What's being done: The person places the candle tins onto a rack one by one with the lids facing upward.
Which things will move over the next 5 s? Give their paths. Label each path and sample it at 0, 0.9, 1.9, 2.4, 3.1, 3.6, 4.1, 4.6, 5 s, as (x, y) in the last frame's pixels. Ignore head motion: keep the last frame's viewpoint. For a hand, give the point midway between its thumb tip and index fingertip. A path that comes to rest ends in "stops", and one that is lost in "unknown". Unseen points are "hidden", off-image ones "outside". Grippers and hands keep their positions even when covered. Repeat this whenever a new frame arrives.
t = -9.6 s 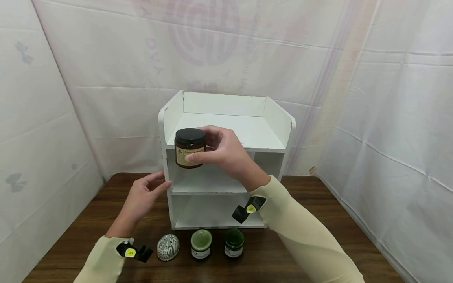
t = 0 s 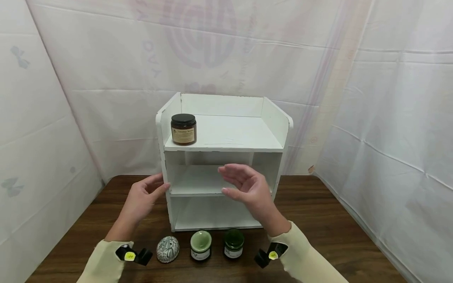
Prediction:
right hand: (218, 180) (219, 207) (221, 224) (220, 229) (224, 238) (225, 241) stops

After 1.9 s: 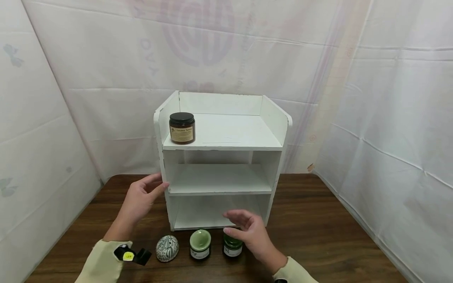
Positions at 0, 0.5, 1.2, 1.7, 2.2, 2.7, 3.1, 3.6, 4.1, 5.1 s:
right hand: (220, 223) (219, 228) (224, 237) (224, 240) (224, 241) (224, 242) (224, 242) (223, 242) (223, 242) (225, 239)

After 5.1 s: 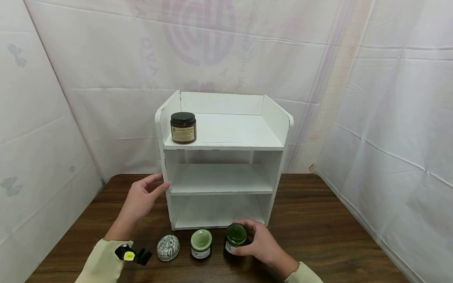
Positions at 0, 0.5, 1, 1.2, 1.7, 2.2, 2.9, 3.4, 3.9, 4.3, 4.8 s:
dark green candle jar with white label: (236, 238) (237, 236) (237, 235) (237, 234) (238, 232) (238, 232) (237, 230) stops
right hand: (226, 239) (228, 236) (229, 235) (230, 234) (231, 232) (231, 230) (231, 231) (231, 228) stops

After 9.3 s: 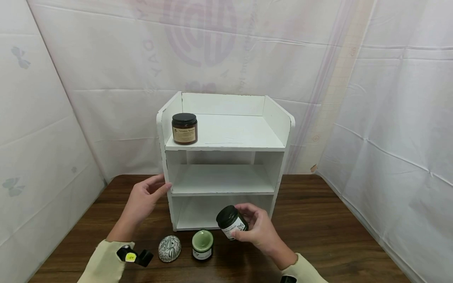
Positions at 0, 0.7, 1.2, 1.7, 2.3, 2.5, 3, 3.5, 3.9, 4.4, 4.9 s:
dark green candle jar with white label: (232, 222) (231, 221) (230, 219) (230, 218) (229, 216) (229, 216) (231, 215) (229, 215) stops
right hand: (226, 221) (225, 219) (223, 217) (222, 217) (221, 216) (221, 216) (222, 215) (220, 216) (220, 214) stops

